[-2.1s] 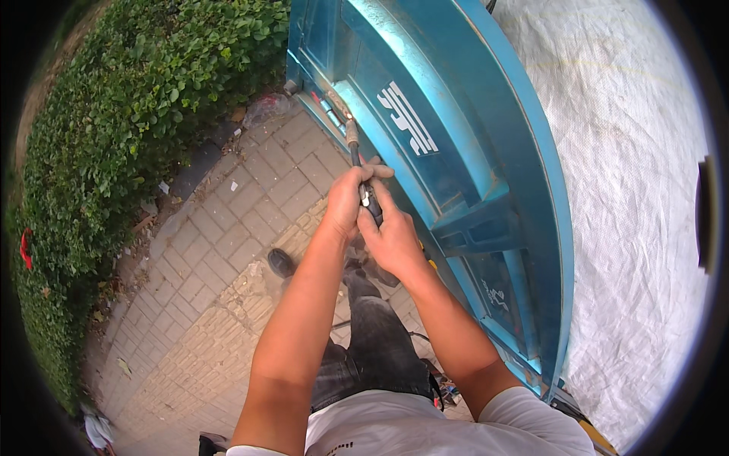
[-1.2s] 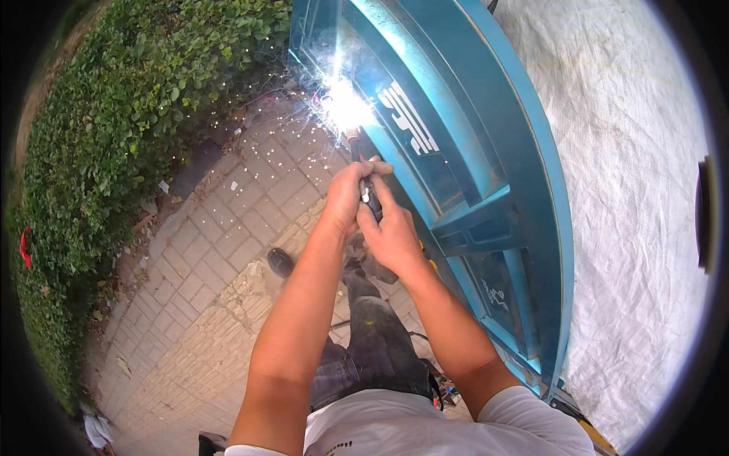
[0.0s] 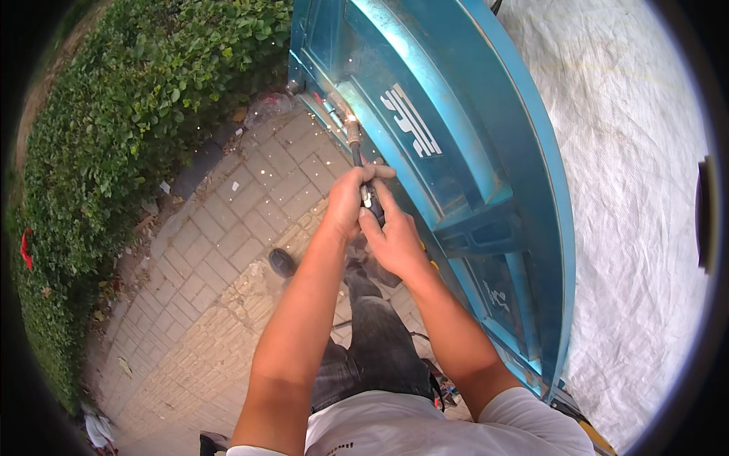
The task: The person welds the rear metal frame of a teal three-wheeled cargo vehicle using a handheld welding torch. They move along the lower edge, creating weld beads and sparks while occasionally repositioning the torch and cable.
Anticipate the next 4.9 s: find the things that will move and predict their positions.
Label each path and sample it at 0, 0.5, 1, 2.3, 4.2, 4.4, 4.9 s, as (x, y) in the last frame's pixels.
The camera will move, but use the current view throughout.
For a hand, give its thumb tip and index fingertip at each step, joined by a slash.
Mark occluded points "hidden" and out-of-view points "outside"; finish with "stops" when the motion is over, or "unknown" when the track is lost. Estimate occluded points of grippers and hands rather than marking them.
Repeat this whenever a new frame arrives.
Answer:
black welding torch: (368, 194) (367, 214) (366, 197) (340, 208) (300, 173) (301, 170) (303, 166)
left hand: (366, 170)/(389, 173) (367, 190)/(388, 188) (364, 171)/(383, 167) (334, 150)/(306, 76) (495, 23)/(468, 16) (505, 30)/(470, 15) (503, 34)/(474, 20)
right hand: (362, 215)/(375, 177) (367, 241)/(369, 244) (363, 221)/(375, 225) (333, 228)/(338, 238) (285, 175)/(269, 195) (287, 174)/(271, 197) (289, 169)/(272, 195)

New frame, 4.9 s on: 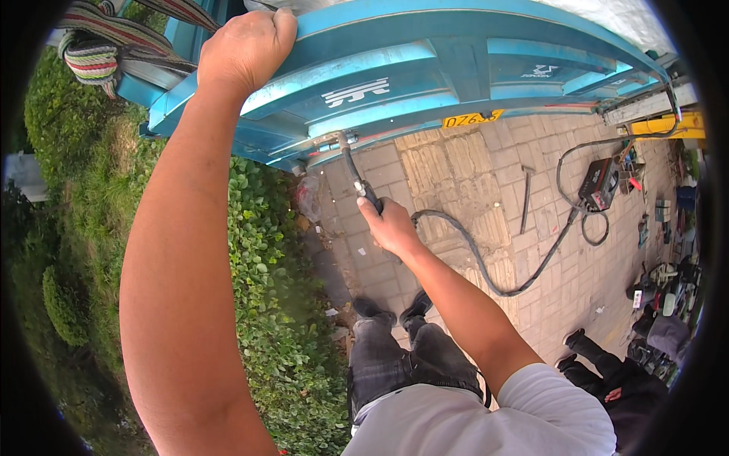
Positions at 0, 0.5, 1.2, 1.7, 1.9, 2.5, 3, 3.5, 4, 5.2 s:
left hand: (288, 15)/(274, 28) (276, 16)/(268, 26) (281, 12)/(269, 25) (279, 12)/(267, 28) (280, 13)/(268, 28) (280, 14)/(269, 26) (280, 11)/(269, 26) (277, 10)/(268, 24) (273, 17)/(266, 24) (271, 15)/(265, 20)
right hand: (359, 199)/(374, 220) (361, 209)/(374, 225) (358, 200)/(371, 221) (358, 203)/(373, 218) (358, 204)/(373, 217) (358, 203)/(371, 222) (358, 202)/(372, 222) (358, 200)/(372, 220) (367, 207)/(368, 213) (366, 197)/(370, 194)

